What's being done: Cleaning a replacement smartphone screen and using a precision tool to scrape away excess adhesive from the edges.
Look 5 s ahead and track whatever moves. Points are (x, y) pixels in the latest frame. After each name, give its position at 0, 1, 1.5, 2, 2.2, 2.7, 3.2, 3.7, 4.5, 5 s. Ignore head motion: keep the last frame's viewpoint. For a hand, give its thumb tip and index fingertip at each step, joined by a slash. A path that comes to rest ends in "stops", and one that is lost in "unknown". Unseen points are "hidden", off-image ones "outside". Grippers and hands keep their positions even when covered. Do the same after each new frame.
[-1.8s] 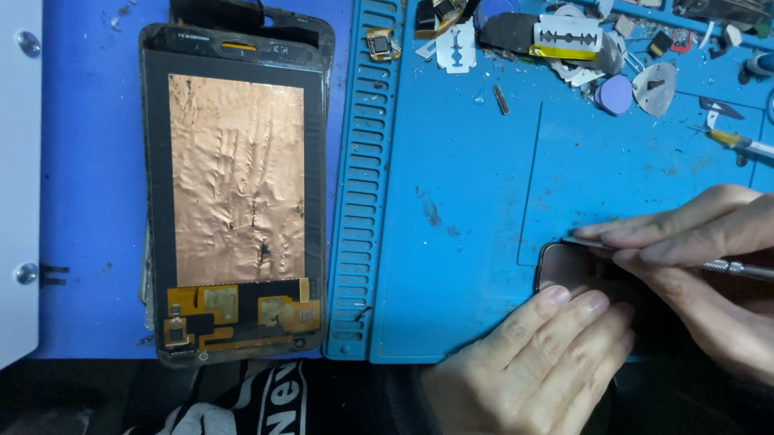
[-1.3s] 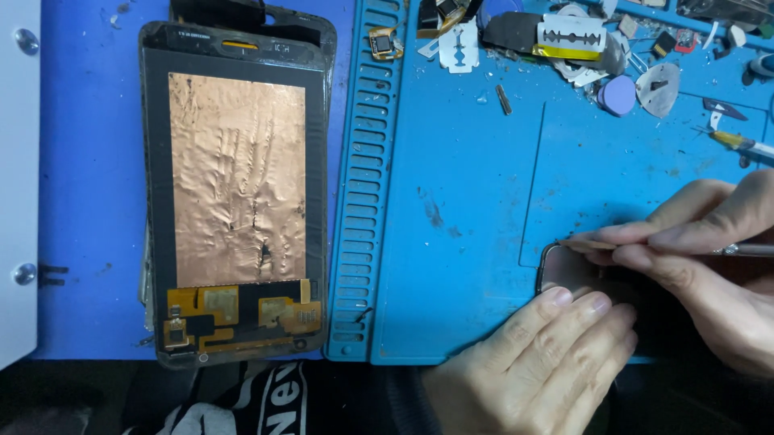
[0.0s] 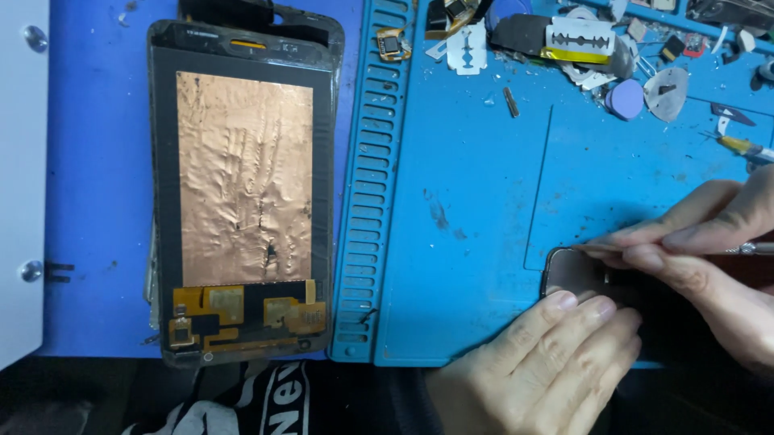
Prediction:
replacement smartphone screen: (639, 302) (641, 304) (640, 305) (641, 301) (641, 303) (641, 302) (640, 303) (638, 301) (633, 302) (653, 311)
metal precision scraper knife: (708, 250) (693, 245) (711, 247) (705, 245) (693, 243) (697, 242) (708, 246) (702, 240) (674, 214) outside
left hand: (613, 344)/(635, 327) (617, 351)/(638, 327) (621, 347)/(641, 330) (619, 348)/(637, 327) (616, 350)/(639, 326) (621, 350)/(641, 327) (617, 349)/(639, 328) (612, 346)/(636, 327) (612, 341)/(632, 324) (624, 358)/(651, 338)
right hand: (646, 254)/(655, 247) (618, 254)/(661, 240) (653, 248)/(641, 258) (626, 255)/(654, 247) (624, 251)/(663, 237) (630, 253)/(641, 250) (631, 253)/(652, 247) (622, 251)/(660, 236) (602, 240)/(638, 219) unknown

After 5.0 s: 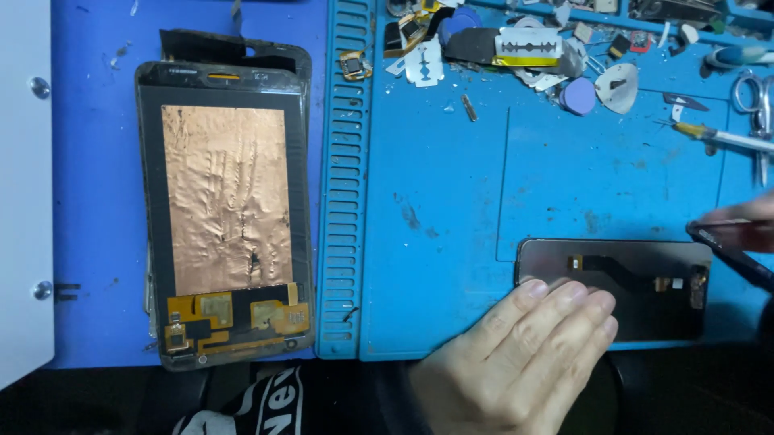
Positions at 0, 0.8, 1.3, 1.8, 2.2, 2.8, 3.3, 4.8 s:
replacement smartphone screen: (613, 290) (703, 280) (707, 278) (723, 309) (655, 362) (640, 352) (601, 338) (613, 340)
metal precision scraper knife: (752, 239) outside outside outside outside outside (753, 296) (759, 288)
left hand: (590, 338)/(612, 316) (761, 346)/(755, 229) (760, 338)/outside outside (668, 412)/(732, 387) (673, 331)/(707, 330) (636, 344)/(671, 307) (643, 346)/(681, 310)

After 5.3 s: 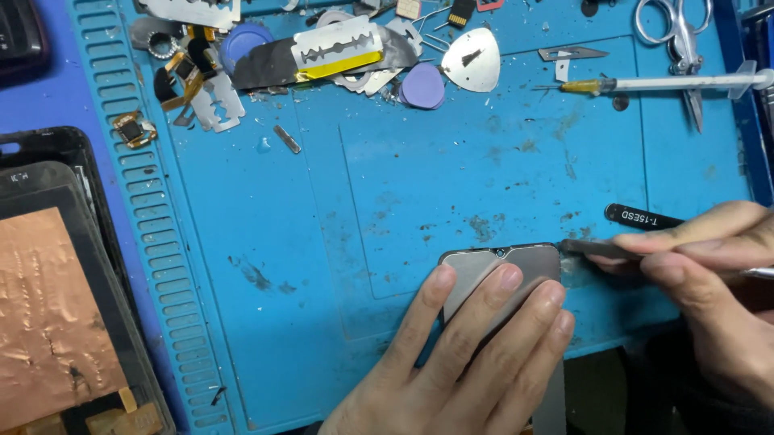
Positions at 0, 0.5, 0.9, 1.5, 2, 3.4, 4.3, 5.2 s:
metal precision scraper knife: (701, 267) (701, 262) (689, 255) (692, 252) (698, 217) (679, 212) (719, 227) (703, 222)
left hand: (544, 358)/(567, 316) (546, 354)/(568, 315) (541, 352)/(564, 312) (543, 358)/(566, 316) (538, 365)/(565, 320) (547, 365)/(570, 329) stops
right hand: (666, 259)/(677, 240) (646, 251)/(631, 248) (627, 248)/(616, 242) (647, 245)/(646, 231) (650, 227)/(604, 229) (623, 224)/(601, 219) (680, 221)/(643, 223) (656, 228)/(607, 224)

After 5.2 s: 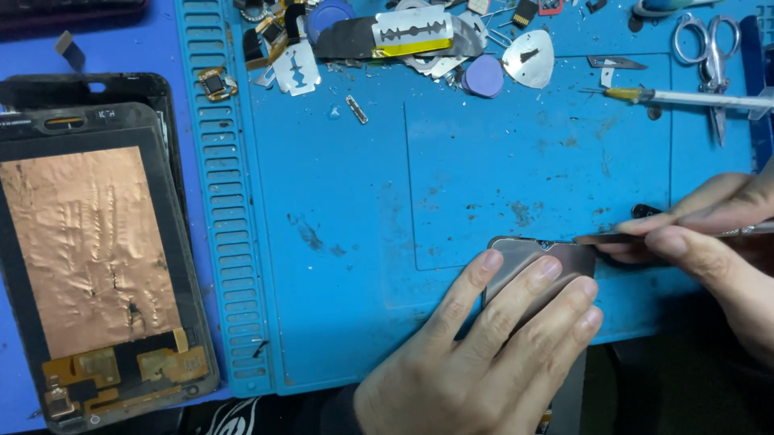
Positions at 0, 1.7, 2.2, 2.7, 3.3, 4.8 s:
replacement smartphone screen: (536, 347) (447, 272) (480, 292) (490, 253) (472, 261) (475, 265)
metal precision scraper knife: (708, 233) (717, 260) (712, 314) (742, 332) (700, 335) (715, 331)
left hand: (575, 345)/(598, 317) (398, 414)/(440, 350) (505, 350)/(527, 257) (565, 344)/(586, 268) (563, 296)/(584, 286) (565, 303)/(585, 297)
right hand: (665, 237)/(617, 232) (650, 258)/(639, 263) (673, 316)/(675, 286) (662, 319)/(692, 301) (638, 328)/(672, 313) (643, 306)/(669, 299)

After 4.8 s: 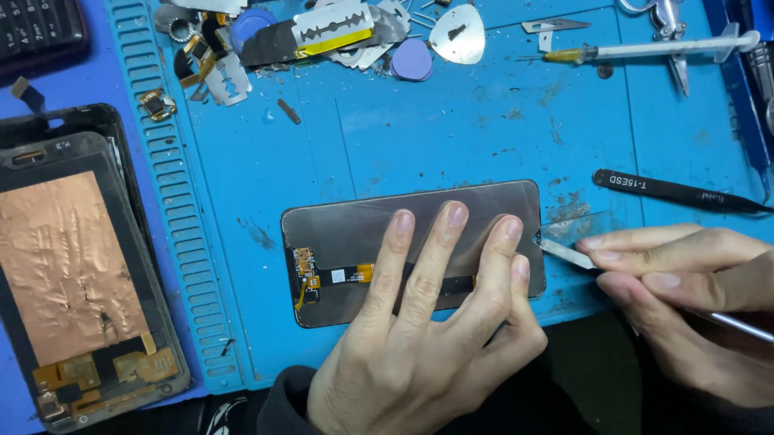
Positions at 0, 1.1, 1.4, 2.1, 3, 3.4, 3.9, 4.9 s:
metal precision scraper knife: (683, 304) (674, 320) (670, 308) (668, 318) (633, 335) (638, 339) (668, 337) (660, 316)
right hand: (612, 284)/(633, 274) (603, 289)/(627, 285) (600, 277)/(638, 269) (594, 283)/(619, 278) (580, 292)/(600, 288) (571, 286)/(612, 297) (584, 301)/(617, 275) (574, 266)/(620, 262)

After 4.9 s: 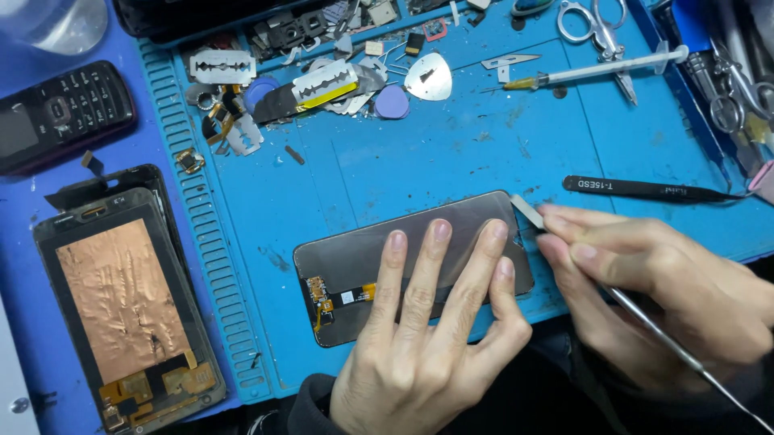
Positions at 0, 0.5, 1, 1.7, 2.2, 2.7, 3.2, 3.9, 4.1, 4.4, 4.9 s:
replacement smartphone screen: (414, 268) (413, 268) (411, 268) (408, 269) (416, 277) (412, 285) (413, 285) (422, 289) (428, 296) (424, 299) (402, 280)
metal precision scraper knife: (629, 304) (630, 296) (638, 306) (619, 282) (704, 243) (670, 243) (689, 240) (680, 233) (671, 241) (642, 242) (644, 194)
left hand: (491, 284)/(499, 277) (496, 284)/(501, 278) (498, 284)/(495, 278) (494, 287)/(488, 281) (491, 296)/(487, 306) (490, 293)/(516, 254) (495, 302)/(511, 253) (508, 301)/(519, 256) (515, 309)/(526, 269) (521, 292)/(527, 288) (506, 277)/(510, 265)
right hand: (551, 267)/(586, 259) (567, 274)/(576, 272) (571, 273)/(566, 269) (560, 264)/(559, 250) (656, 233)/(632, 221) (616, 240)/(616, 240) (630, 250)/(609, 237) (612, 226)/(601, 230) (604, 247)/(647, 250) (573, 254)/(607, 258) (566, 213)/(591, 218)

